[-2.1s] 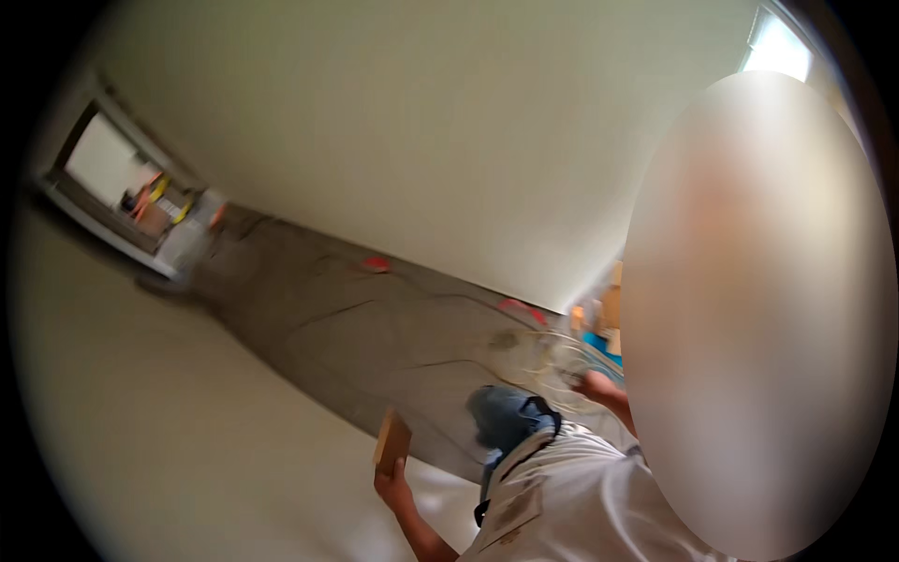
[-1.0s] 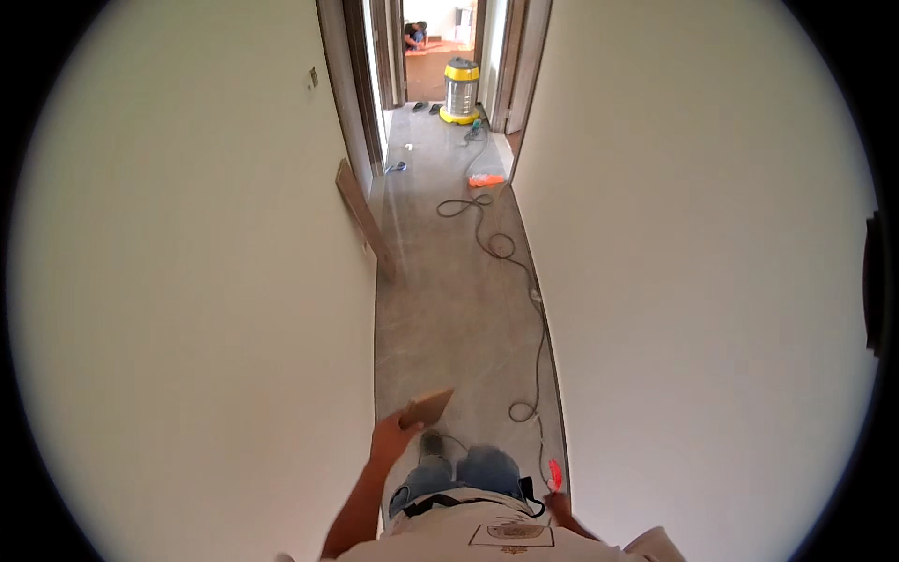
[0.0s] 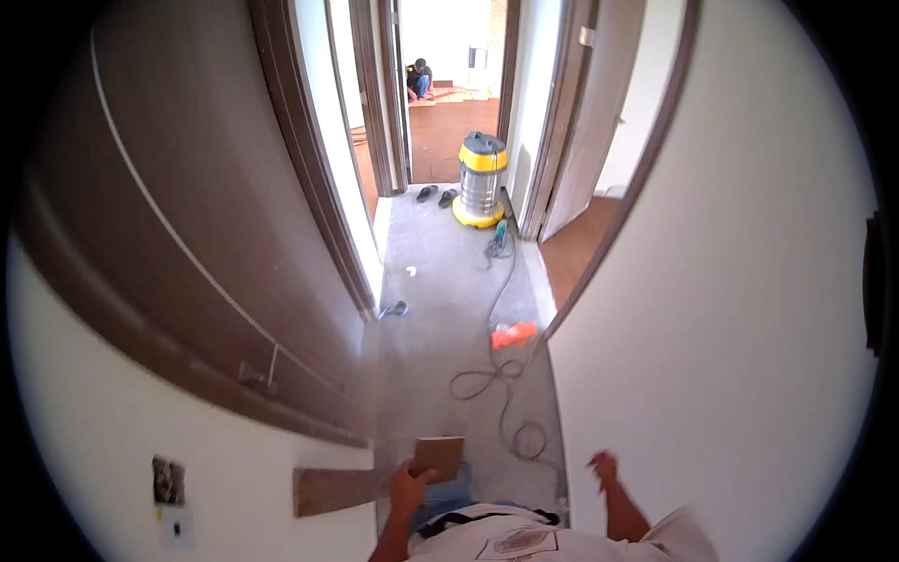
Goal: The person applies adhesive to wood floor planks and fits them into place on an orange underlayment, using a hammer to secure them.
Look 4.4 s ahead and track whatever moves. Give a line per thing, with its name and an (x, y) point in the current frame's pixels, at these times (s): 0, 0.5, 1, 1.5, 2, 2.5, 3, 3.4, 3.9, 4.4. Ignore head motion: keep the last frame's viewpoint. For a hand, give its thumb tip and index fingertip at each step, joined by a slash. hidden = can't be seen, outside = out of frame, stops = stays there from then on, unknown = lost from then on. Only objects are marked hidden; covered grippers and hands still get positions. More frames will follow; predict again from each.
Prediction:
small square brown floor plank piece: (438, 458) (428, 261) (405, 190) (393, 147) (364, 140) (360, 128) (339, 133) (328, 146) (306, 132) (284, 126)
red carpenter pencil: (591, 468) (560, 330) (520, 217) (475, 188) (443, 169) (425, 159) (416, 165) (377, 160) (352, 164) (332, 140)
left hand: (435, 468)/(421, 460) (422, 278)/(413, 278) (402, 205)/(395, 208) (388, 159)/(384, 163) (360, 150)/(356, 152) (358, 134)/(352, 142) (337, 143)/(335, 145) (331, 154)/(327, 157) (309, 138)/(305, 142) (285, 132)/(281, 135)
right hand: (592, 453)/(589, 463) (527, 413)/(527, 421) (513, 214)/(512, 220) (475, 236)/(477, 244) (440, 168)/(442, 172) (422, 159)/(424, 163) (412, 166)/(416, 169) (375, 159)/(377, 163) (351, 165)/(351, 167) (330, 141)/(331, 142)

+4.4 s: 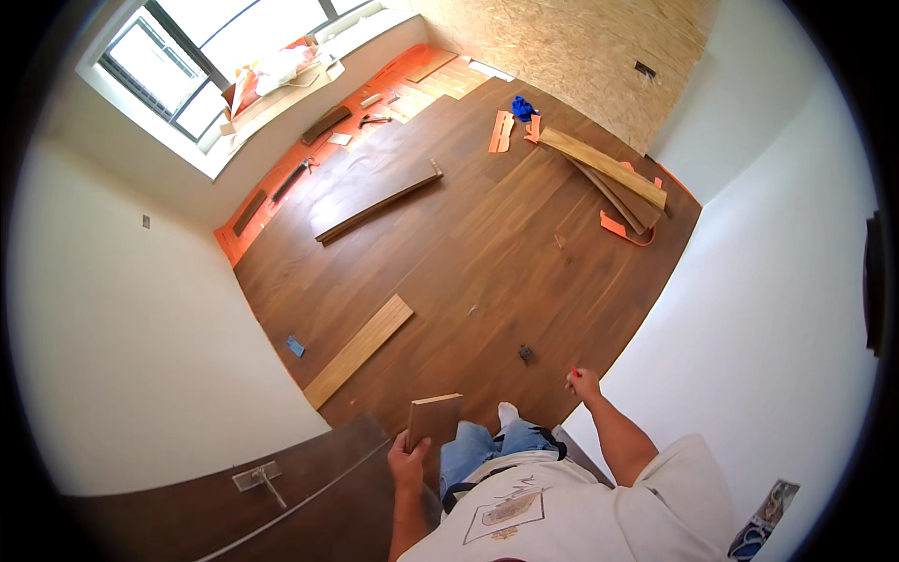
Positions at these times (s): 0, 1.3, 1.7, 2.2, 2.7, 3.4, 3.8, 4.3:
small square brown floor plank piece: (434, 421) (435, 93) (446, 47) (438, 40) (462, 82) stops
white glue bottle: (371, 100) (371, 100) (371, 100) (371, 100) (371, 100) (371, 100) (366, 109) (405, 77)
red carpenter pencil: (575, 374) (549, 126) (515, 86) (509, 73) (491, 81) (505, 92) (501, 95) (495, 92)
left hand: (428, 439)/(420, 428) (420, 96)/(420, 100) (434, 49)/(435, 53) (428, 42)/(428, 46) (456, 82)/(453, 85) (386, 97)/(382, 100) (372, 103)/(369, 110) (404, 84)/(407, 85)
right hand: (569, 374)/(567, 380) (550, 134)/(549, 138) (516, 91)/(517, 95) (509, 76)/(509, 79) (494, 86)/(494, 86) (513, 97)/(512, 95) (506, 96)/(509, 96) (486, 83)/(488, 86)

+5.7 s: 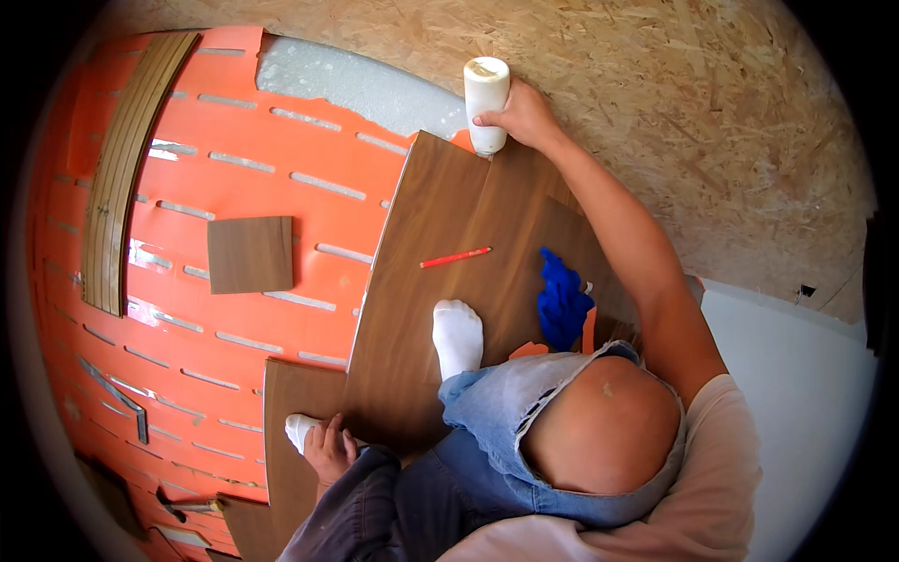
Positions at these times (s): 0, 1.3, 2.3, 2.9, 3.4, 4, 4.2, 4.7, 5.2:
small square brown floor plank piece: (250, 254) (250, 254) (261, 236) (270, 223) (321, 129) (387, 120) (407, 119) stops
white glue bottle: (486, 105) (508, 114) (351, 212) (443, 131) (560, 218) (567, 229) stops
left hand: (344, 433)/(338, 417) (211, 284)/(186, 273) (240, 256)/(266, 267) (236, 244)/(263, 257) (286, 152)/(285, 133) (354, 107)/(353, 119) (371, 105)/(368, 117) (379, 99)/(360, 107) (379, 102)/(360, 111)
right hand: (476, 119)/(489, 88) (492, 120)/(507, 108) (355, 216)/(356, 183) (431, 135)/(440, 112) (582, 201)/(562, 210) (484, 154)/(482, 156) (441, 139)/(444, 152) (439, 137)/(441, 152) (439, 138)/(446, 158)

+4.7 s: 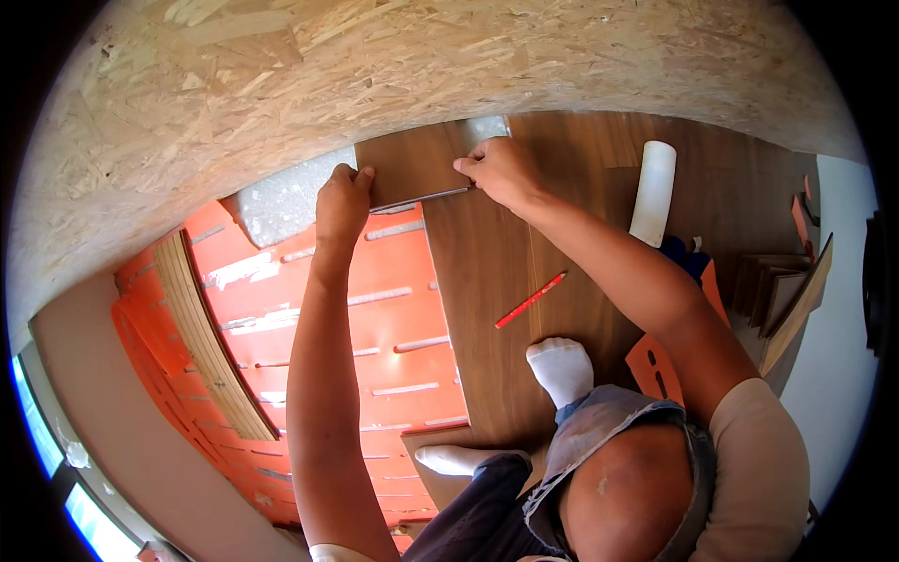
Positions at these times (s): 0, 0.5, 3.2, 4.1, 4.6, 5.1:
small square brown floor plank piece: (413, 166) (414, 165) (428, 159) (442, 154) (457, 153) (466, 151)
left hand: (368, 166)/(358, 182) (369, 172)/(360, 190) (395, 170)/(373, 183) (420, 168)/(381, 177) (436, 172)/(400, 173) (432, 173)/(400, 165)
right hand: (455, 163)/(471, 171) (457, 162)/(479, 177) (476, 159)/(496, 170) (484, 151)/(511, 167) (502, 144)/(524, 155) (541, 148)/(534, 124)

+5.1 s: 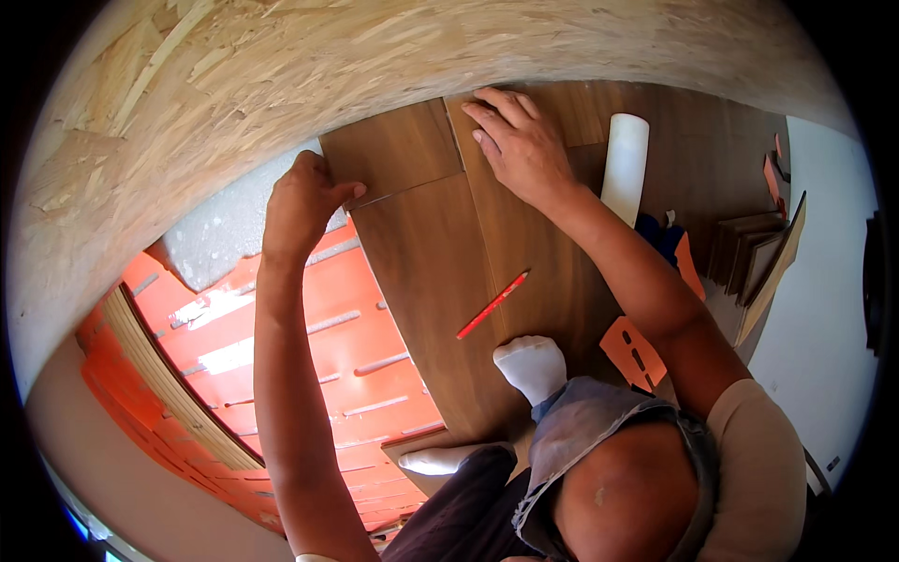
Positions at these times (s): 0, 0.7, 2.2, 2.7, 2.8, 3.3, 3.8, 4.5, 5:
claw hammer with wooden handle: hidden hidden (389, 517) (344, 532) (333, 535) (254, 373) (295, 266) (287, 279) (271, 283)
left hand: (358, 180)/(322, 173) (343, 150)/(327, 152) (361, 495)/(359, 500) (353, 512)/(350, 509) (352, 521)/(348, 516) (258, 351)/(255, 334) (311, 237)/(302, 217) (302, 238)/(299, 230) (277, 260)/(246, 245)
right hand: (484, 132)/(473, 105) (500, 142)/(473, 107) (541, 127)/(516, 98) (514, 128)/(477, 88) (509, 129)/(472, 89) (520, 147)/(477, 104) (515, 143)/(468, 109) (516, 138)/(465, 105) (507, 157)/(463, 126)

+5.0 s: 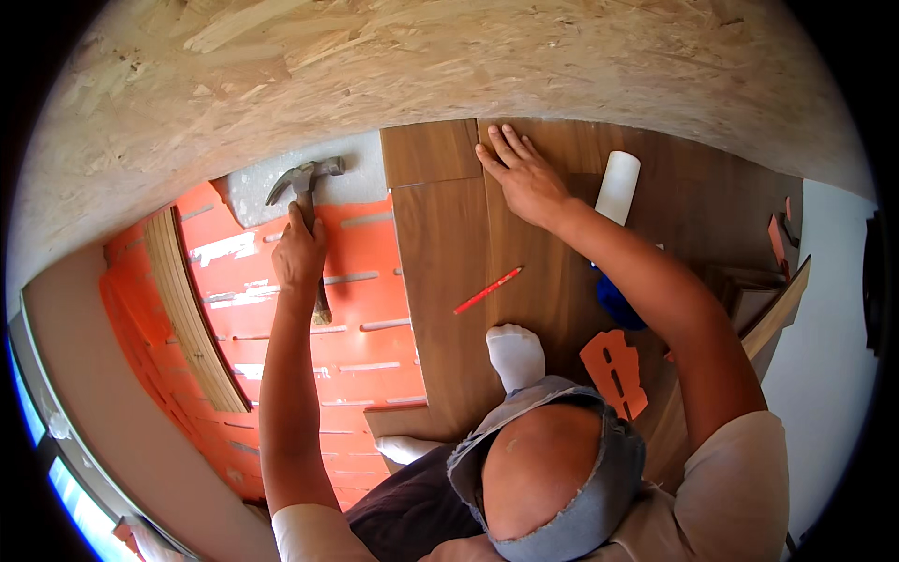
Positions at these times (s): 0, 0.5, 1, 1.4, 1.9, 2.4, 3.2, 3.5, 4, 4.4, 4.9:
claw hammer with wooden handle: (310, 232) (307, 234) (306, 240) (318, 229) (316, 238) (321, 235) (351, 229) (350, 229) (356, 235) (352, 243) (348, 266)
red carpenter pencil: (487, 289) (487, 289) (474, 297) (564, 309) hidden hidden hidden hidden hidden hidden hidden
left hand: (317, 221)/(294, 205) (316, 225)/(290, 201) (322, 233)/(293, 192) (331, 213)/(305, 178) (331, 229)/(306, 190) (336, 232)/(314, 191) (364, 218)/(342, 179) (362, 219)/(341, 179) (366, 225)/(349, 189) (361, 234)/(342, 194) (360, 260)/(341, 218)
right hand: (513, 175)/(482, 145) (507, 181)/(477, 161) (502, 296)/(489, 285) (573, 310)/(580, 299) (489, 201)/(474, 186) (461, 200)/(427, 170) (456, 215)/(430, 180) (453, 215)/(430, 181) (449, 214)/(430, 181) (444, 215)/(429, 183) (519, 221)/(510, 192)

